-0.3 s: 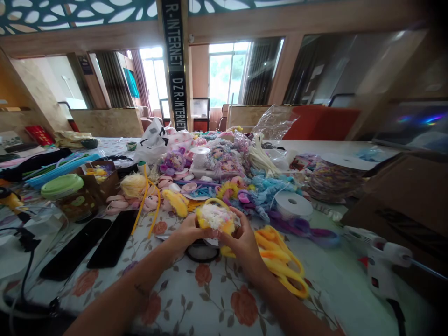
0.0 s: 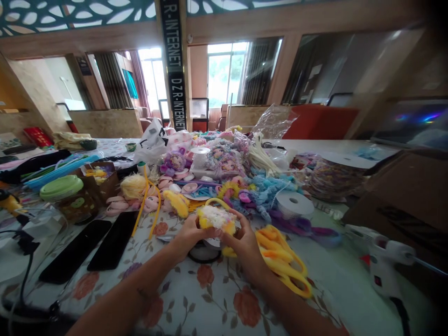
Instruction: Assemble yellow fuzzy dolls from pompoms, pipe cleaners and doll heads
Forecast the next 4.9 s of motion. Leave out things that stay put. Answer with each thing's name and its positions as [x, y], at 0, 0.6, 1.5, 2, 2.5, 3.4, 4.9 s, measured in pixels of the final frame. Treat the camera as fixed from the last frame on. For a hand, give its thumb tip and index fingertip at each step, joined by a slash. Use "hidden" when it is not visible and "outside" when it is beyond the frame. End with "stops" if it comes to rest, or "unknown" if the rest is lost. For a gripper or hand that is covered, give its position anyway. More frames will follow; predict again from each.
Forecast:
yellow and white doll body with clear dome: [217, 221] [214, 218] [196, 205] [208, 217] [216, 226] [214, 226] [213, 236]
long yellow fuzzy yarn: [279, 257] [279, 257] [268, 258] [248, 263] [243, 262] [241, 263] [238, 268]
left hand: [220, 229]/[221, 219] [205, 212]/[215, 209] [208, 218]/[196, 201] [202, 213]/[214, 214] [205, 215]/[222, 219] [209, 221]/[225, 222] [205, 224]/[222, 225]
right hand: [218, 228]/[229, 210] [223, 229]/[232, 210] [216, 246]/[217, 248] [222, 271]/[215, 254] [222, 245]/[212, 229] [221, 252]/[212, 228] [221, 266]/[212, 235]

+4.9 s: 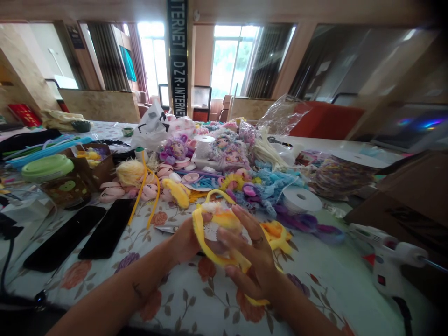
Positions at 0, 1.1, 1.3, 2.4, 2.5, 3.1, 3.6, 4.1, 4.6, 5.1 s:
yellow and white doll body with clear dome: [221, 230] [222, 236] [220, 239] [217, 236] [218, 236] [218, 239] [219, 239] [218, 238] [217, 234] [217, 233]
long yellow fuzzy yarn: [244, 263] [248, 264] [245, 270] [247, 273] [248, 274] [247, 275] [246, 276] [247, 277] [245, 272] [246, 271]
right hand: [229, 262]/[223, 229] [243, 284]/[233, 225] [234, 281]/[219, 230] [237, 255]/[221, 215] [239, 247]/[224, 211] [241, 256]/[223, 216] [238, 265]/[222, 223] [241, 264]/[224, 221] [245, 249]/[234, 210] [248, 247]/[238, 206]

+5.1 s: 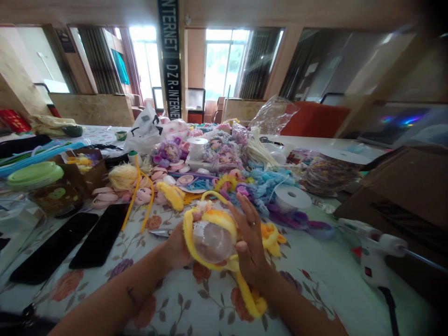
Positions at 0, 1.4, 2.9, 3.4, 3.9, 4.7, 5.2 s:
yellow and white doll body with clear dome: [213, 234] [219, 206] [210, 222] [210, 222] [210, 222] hidden hidden
long yellow fuzzy yarn: [237, 271] [245, 261] hidden hidden [268, 237] stops
strawberry-print plastic bag of pompoms: [174, 129] [174, 129] [179, 123] [182, 116] [185, 67] hidden [211, 230]
left hand: [202, 214]/[221, 222] [208, 198]/[214, 201] [180, 118]/[178, 117] [174, 89]/[178, 90] [174, 9]/[169, 15] [123, 133]/[120, 78] [195, 318]/outside
right hand: [238, 247]/[228, 207] [223, 218]/[237, 197] unknown

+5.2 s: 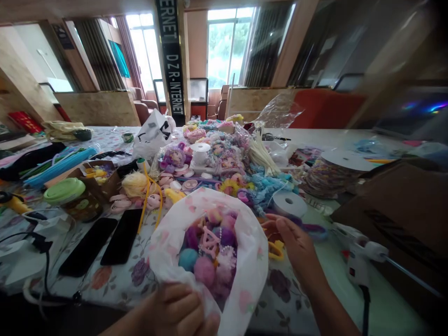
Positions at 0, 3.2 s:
strawberry-print plastic bag of pompoms: [210, 252] [215, 263]
left hand: [200, 309]/[214, 323] [178, 257]/[173, 272]
right hand: [276, 219]/[265, 217] [217, 235]/[205, 239]

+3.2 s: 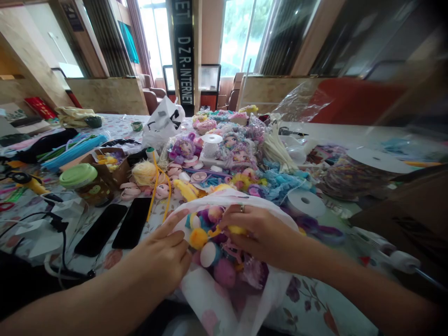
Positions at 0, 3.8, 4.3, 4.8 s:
bunch of yellow pompoms: [237, 229] hidden [247, 269] [245, 250]
left hand: [190, 251]/[184, 264] [202, 282]/[189, 280] unknown

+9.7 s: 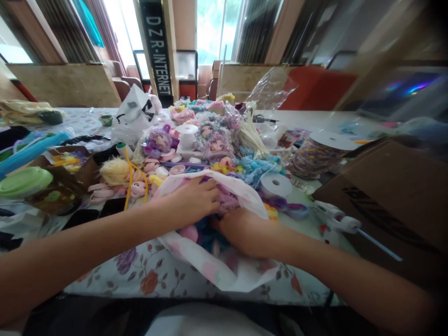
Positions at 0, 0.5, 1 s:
right hand: [231, 234]/[220, 233] [236, 244]/[227, 245] [229, 229]/[213, 225]

